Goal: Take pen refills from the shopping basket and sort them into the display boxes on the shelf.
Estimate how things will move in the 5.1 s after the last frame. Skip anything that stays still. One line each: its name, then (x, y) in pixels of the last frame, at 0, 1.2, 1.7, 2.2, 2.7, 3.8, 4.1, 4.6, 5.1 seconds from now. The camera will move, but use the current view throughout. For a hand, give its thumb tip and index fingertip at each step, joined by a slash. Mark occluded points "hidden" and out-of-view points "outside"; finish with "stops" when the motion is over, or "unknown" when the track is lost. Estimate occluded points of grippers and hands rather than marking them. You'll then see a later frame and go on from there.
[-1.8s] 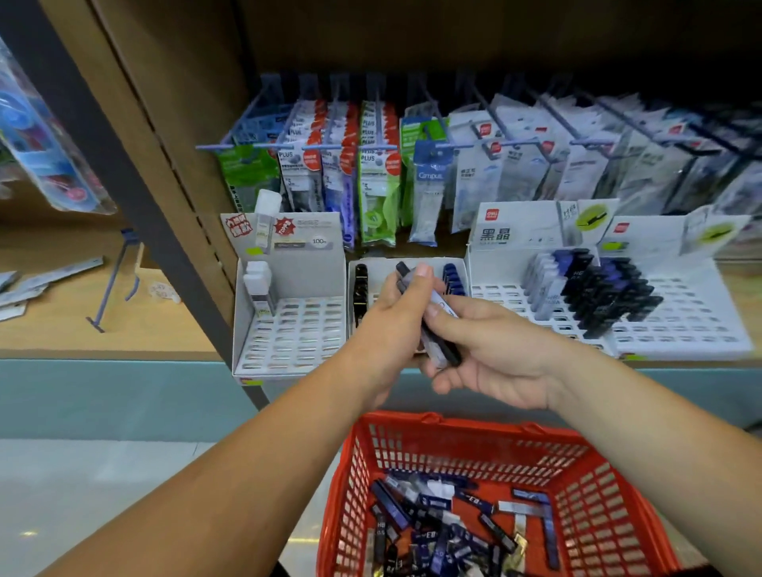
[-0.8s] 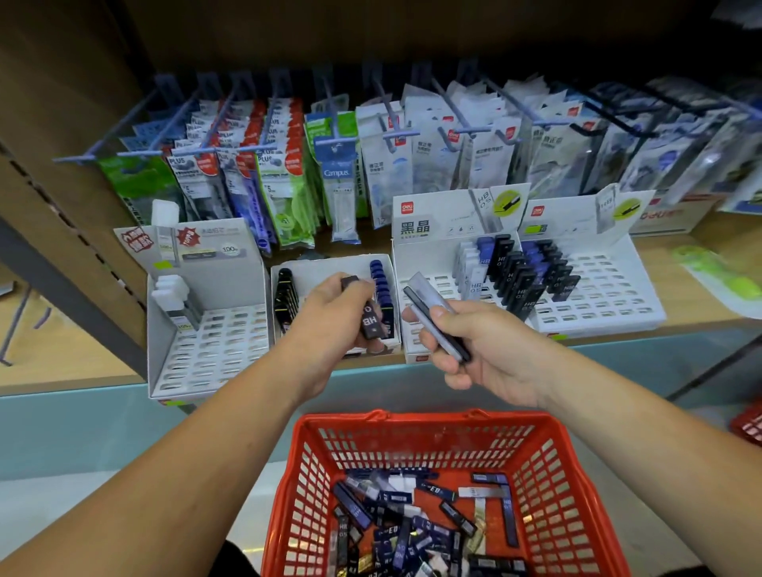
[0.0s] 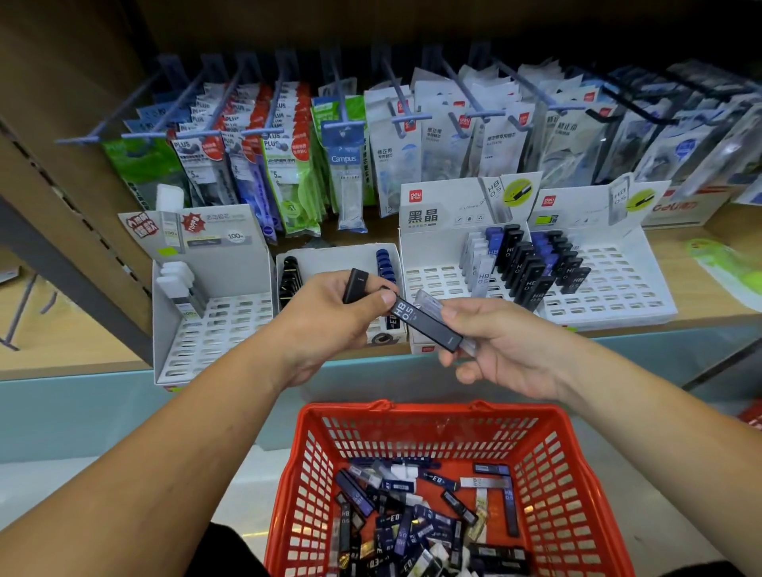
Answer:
black HB refill case: (355, 288) (529, 304) (532, 311) stops
black HB refill case: (426, 324) (511, 274) (529, 279) (574, 296) (589, 337) (579, 288) stops
translucent grey refill case: (438, 313) (606, 319) (609, 320) (654, 345) (651, 317) (645, 313) (631, 304) (647, 292) (595, 233)
translucent grey refill case: hidden hidden (617, 315) (639, 315) (667, 316) hidden hidden hidden (638, 259)
left hand: (385, 294)/(393, 303) (529, 285)/(536, 270) (559, 286)/(559, 280) (582, 260)/(596, 279) (603, 355)/(603, 324) (588, 282)/(594, 276) (596, 285)/(597, 271) (629, 299)/(626, 290) (602, 212)/(604, 206)
right hand: (436, 318)/(416, 324) (604, 304)/(597, 305) (605, 310)/(592, 299) (609, 303)/(612, 313) (621, 315)/(619, 322) (649, 297)/(638, 292) (634, 314)/(625, 297) (675, 279)/(661, 294) (651, 244)/(650, 253)

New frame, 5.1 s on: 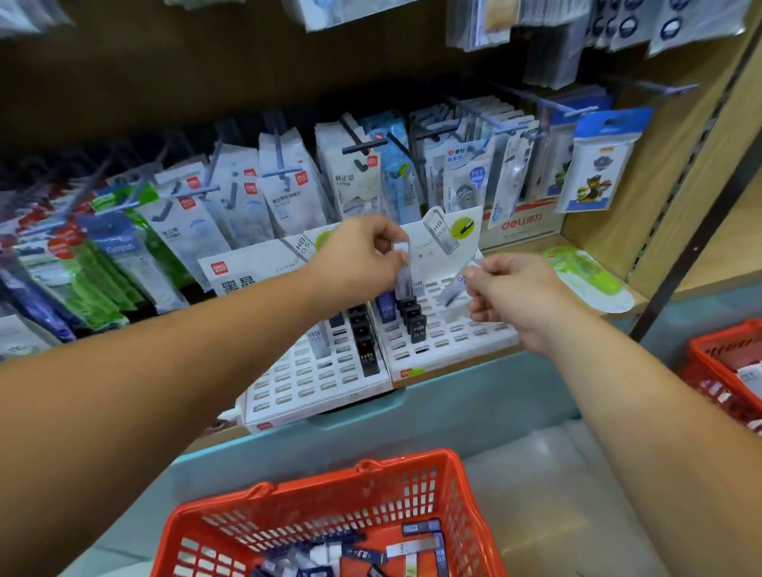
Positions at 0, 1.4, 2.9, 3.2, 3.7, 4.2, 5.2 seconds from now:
translucent grey refill case: (456, 288) (426, 292) hidden hidden hidden hidden hidden
left hand: (403, 250)/(405, 244) (386, 266)/(403, 263) outside outside outside outside outside
right hand: (464, 271)/(464, 281) (424, 297)/(419, 279) outside/(322, 564) outside/(326, 569) outside outside outside

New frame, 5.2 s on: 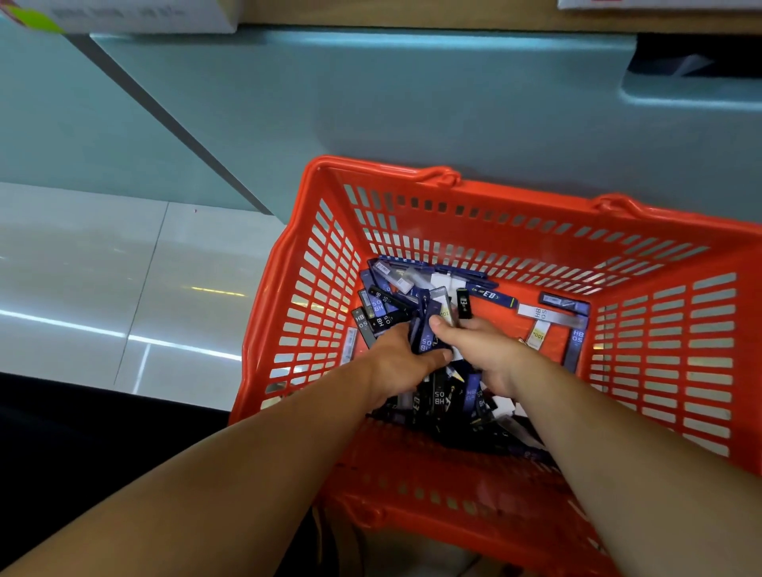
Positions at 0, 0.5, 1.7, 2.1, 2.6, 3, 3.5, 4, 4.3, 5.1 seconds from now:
white-capped clear refill case: (444, 314) (471, 324) (490, 312) (481, 289) hidden outside outside outside outside outside
white-capped clear refill case: hidden hidden (480, 340) (531, 352) hidden outside outside outside outside outside
translucent grey refill case: hidden hidden hidden (357, 363) (199, 249) outside outside outside outside outside
purple-blue refill case: (429, 328) (411, 319) (420, 310) (390, 249) hidden outside outside outside outside outside
purple-blue refill case: hidden hidden (408, 307) (371, 247) hidden outside outside outside outside outside
left hand: (452, 347)/(433, 331) (432, 338)/(425, 336) (457, 322)/(436, 330) (441, 263)/(418, 282) outside outside outside outside outside outside
right hand: (426, 313)/(436, 322) (465, 314)/(477, 318) (478, 310)/(472, 284) (472, 305)/(460, 269) unknown

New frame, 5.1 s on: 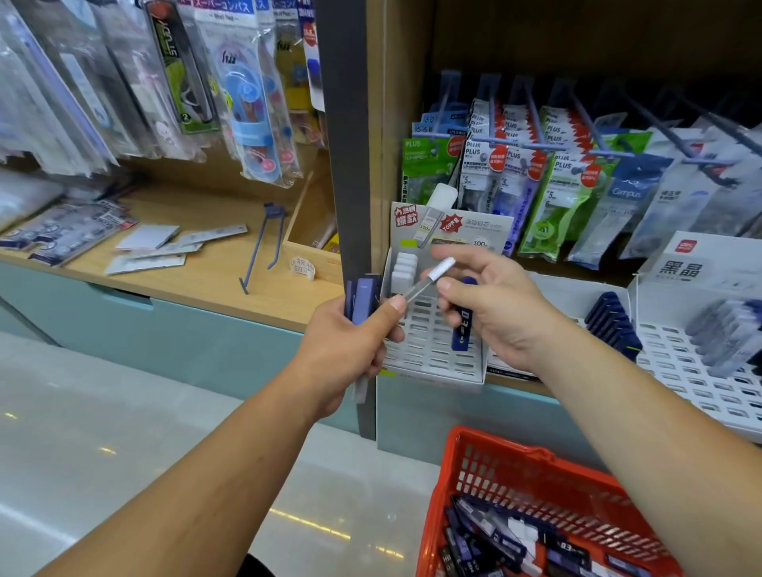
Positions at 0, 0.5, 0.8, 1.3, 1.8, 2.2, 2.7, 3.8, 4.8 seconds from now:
white-capped clear refill case: (426, 282) (406, 298) (400, 298) stops
navy refill case with white lettering: (463, 316) (445, 295) (437, 291) (482, 301) (530, 313) (555, 316) (605, 316) (613, 297) (607, 298)
black refill case with gold trim: hidden hidden hidden hidden (490, 307) (512, 302) (538, 296) (549, 301) (568, 298)
translucent grey refill case: (361, 388) (352, 379) (357, 379) (364, 398) (451, 399) (451, 393) (509, 392) (546, 385) (535, 390)
purple-blue refill case: (364, 300) (334, 310) (338, 307) (377, 310) (475, 314) (483, 316) (522, 307) (537, 311) (547, 303)
purple-blue refill case: (350, 299) (322, 307) (324, 304) (365, 307) (462, 310) (470, 311) (511, 301) (530, 308) (535, 300)
left hand: (400, 297)/(392, 315) (368, 326)/(366, 314) (375, 313)/(373, 312) (419, 321)/(403, 327) (516, 338)/(499, 336) (513, 342)/(505, 341) (561, 325)/(558, 325) (572, 334)/(574, 332) (596, 326)/(589, 323)
right hand: (437, 287)/(432, 257) (412, 289)/(410, 278) (408, 289)/(409, 268) (418, 275)/(412, 277) (539, 306)/(537, 273) (563, 305)/(571, 298) (629, 309)/(628, 301) (610, 289)/(610, 278) (589, 273)/(580, 275)

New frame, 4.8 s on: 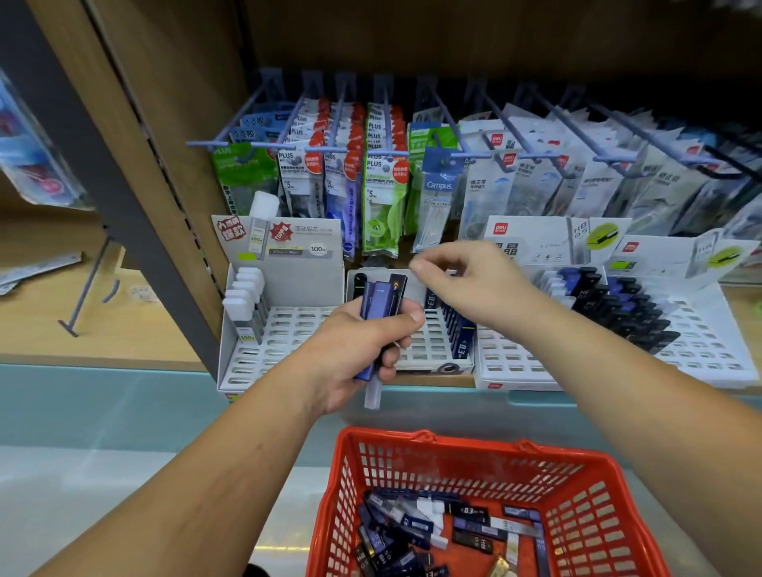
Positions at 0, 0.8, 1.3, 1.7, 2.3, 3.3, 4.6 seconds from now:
black refill case with gold trim: (396, 294) (375, 353) (364, 322) (357, 327) (358, 336) hidden (367, 308)
translucent grey refill case: (374, 390) (312, 396) (320, 362) (317, 345) (321, 338) (447, 319) (491, 282)
purple-blue refill case: (379, 302) (321, 306) (287, 301) (274, 299) (265, 297) (371, 304) (408, 307)
purple-blue refill case: (367, 301) (306, 302) (273, 298) (260, 297) (249, 294) (357, 299) (393, 308)
left hand: (423, 318)/(417, 315) (358, 320)/(350, 324) (325, 316)/(322, 297) (314, 312)/(308, 290) (312, 307)/(303, 287) (398, 301)/(387, 317) (426, 318)/(427, 325)
right hand: (416, 266)/(413, 268) (360, 344)/(352, 328) (368, 324)/(361, 320) (365, 322)/(356, 307) (363, 333)/(361, 329) (432, 329)/(433, 325) (466, 286)/(456, 276)

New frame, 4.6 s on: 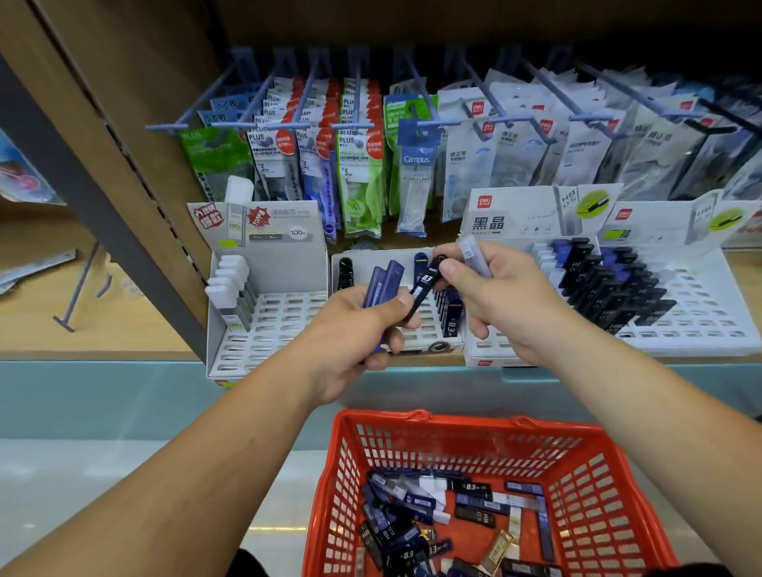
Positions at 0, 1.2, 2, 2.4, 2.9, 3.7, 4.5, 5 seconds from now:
translucent grey refill case: (474, 257) (436, 257) (450, 259) (489, 285) (644, 278) (666, 274) (682, 276) (698, 278)
dark refill case with white lettering: (423, 287) (420, 279) (422, 271) (423, 266) hidden hidden hidden hidden
purple-blue refill case: (389, 287) (383, 288) (409, 269) (430, 288) (639, 290) (691, 273) (759, 270) (759, 270)
purple-blue refill case: (374, 288) (367, 297) (377, 295) (363, 267) (487, 257) (584, 241) (620, 241) (616, 288)
left hand: (408, 296)/(410, 303) (390, 308)/(395, 304) (403, 294)/(414, 305) (399, 276)/(399, 284) (505, 263)/(514, 282) (574, 252)/(574, 261) (617, 248)/(601, 262) (603, 279)/(622, 299)
right hand: (448, 262)/(438, 253) (417, 264)/(423, 265) (420, 258)/(412, 262) (461, 301)/(460, 307) (622, 264)/(632, 298) (673, 269)/(676, 311) (695, 278)/(679, 304) (676, 276)/(661, 291)

